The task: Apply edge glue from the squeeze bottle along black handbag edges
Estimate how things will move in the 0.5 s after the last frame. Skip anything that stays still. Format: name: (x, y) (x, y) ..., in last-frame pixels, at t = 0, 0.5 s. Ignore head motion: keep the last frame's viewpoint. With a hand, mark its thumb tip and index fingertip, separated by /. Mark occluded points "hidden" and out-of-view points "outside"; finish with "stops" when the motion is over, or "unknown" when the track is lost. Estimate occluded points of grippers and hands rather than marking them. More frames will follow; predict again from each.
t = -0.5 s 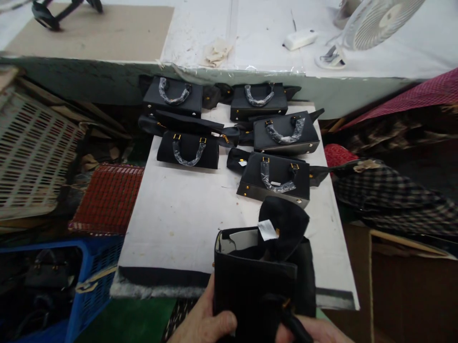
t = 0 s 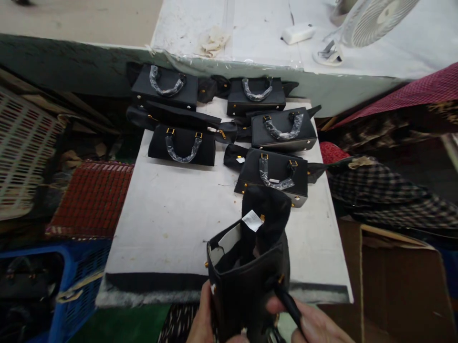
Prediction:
black handbag with plastic-wrapped handles: (248, 274) (246, 290)
left hand: (244, 341)/(219, 273) outside/(198, 284)

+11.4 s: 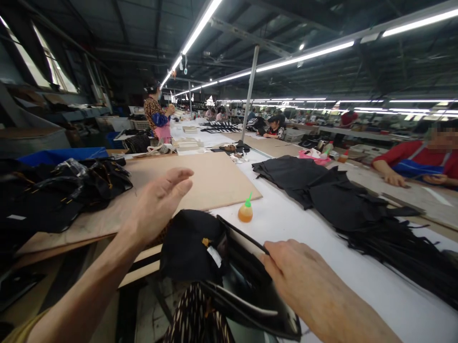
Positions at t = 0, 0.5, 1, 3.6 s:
black handbag with plastic-wrapped handles: (225, 272) (231, 284) (233, 278) (203, 272)
left hand: (202, 191)/(199, 183) (220, 249)/(211, 232) (220, 230)/(218, 230) (207, 271)/(213, 270)
right hand: (271, 257)/(269, 276) (258, 254)/(260, 272) (252, 241)/(256, 259) (246, 217)/(251, 214)

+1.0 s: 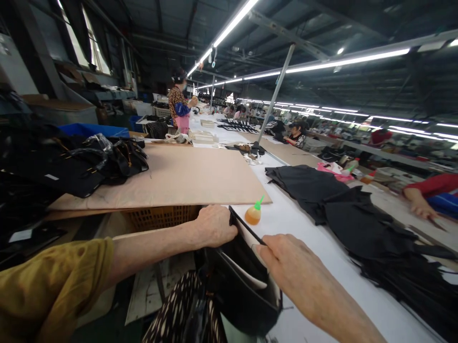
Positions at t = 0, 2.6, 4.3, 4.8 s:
black handbag with plastic-wrapped handles: (240, 276) (207, 264) (183, 341) outside
amber glue squeeze bottle with green nozzle: (253, 215) (256, 215) (308, 297) (305, 298)
left hand: (231, 227)/(228, 226) (212, 263)/(217, 264) (223, 289)/(226, 291) (226, 295)/(228, 294)
right hand: (266, 245)/(267, 264) (255, 219)/(260, 218) (315, 301)/(310, 274) (307, 299)/(304, 275)

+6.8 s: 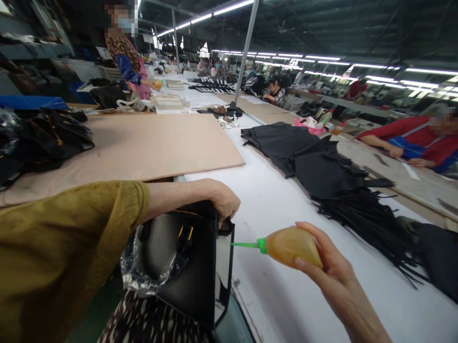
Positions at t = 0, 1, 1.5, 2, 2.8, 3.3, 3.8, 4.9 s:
black handbag with plastic-wrapped handles: (182, 262) hidden hidden (182, 269) hidden hidden (188, 267) (216, 223)
amber glue squeeze bottle with green nozzle: (291, 247) (287, 258) (288, 272) (297, 267) (296, 260) (298, 274) (297, 312) (319, 277)
right hand: (296, 253)/(297, 226) (295, 273)/(296, 237) (296, 284)/(292, 249) (304, 282)/(302, 246) (301, 275)/(303, 242) (304, 291)/(303, 254) (306, 320)/(298, 279) (327, 285)/(325, 256)

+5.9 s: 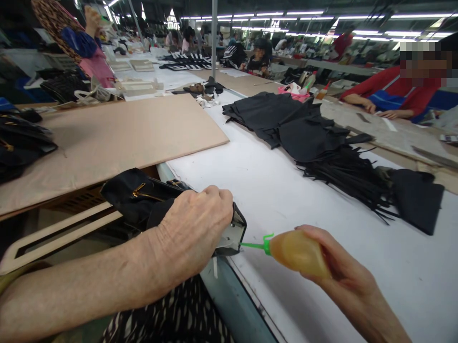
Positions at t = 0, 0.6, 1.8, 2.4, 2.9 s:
black handbag with plastic-wrapped handles: (175, 214) (172, 221) (164, 239) (166, 247) (170, 250)
amber glue squeeze bottle with green nozzle: (296, 253) (297, 269) hidden (296, 279) (294, 293)
left hand: (200, 218)/(215, 214) (188, 229)/(206, 219) (182, 249)/(199, 241) (180, 269)/(198, 248) (180, 280)/(199, 262)
right hand: (303, 261)/(304, 232) (308, 278)/(304, 254) unknown

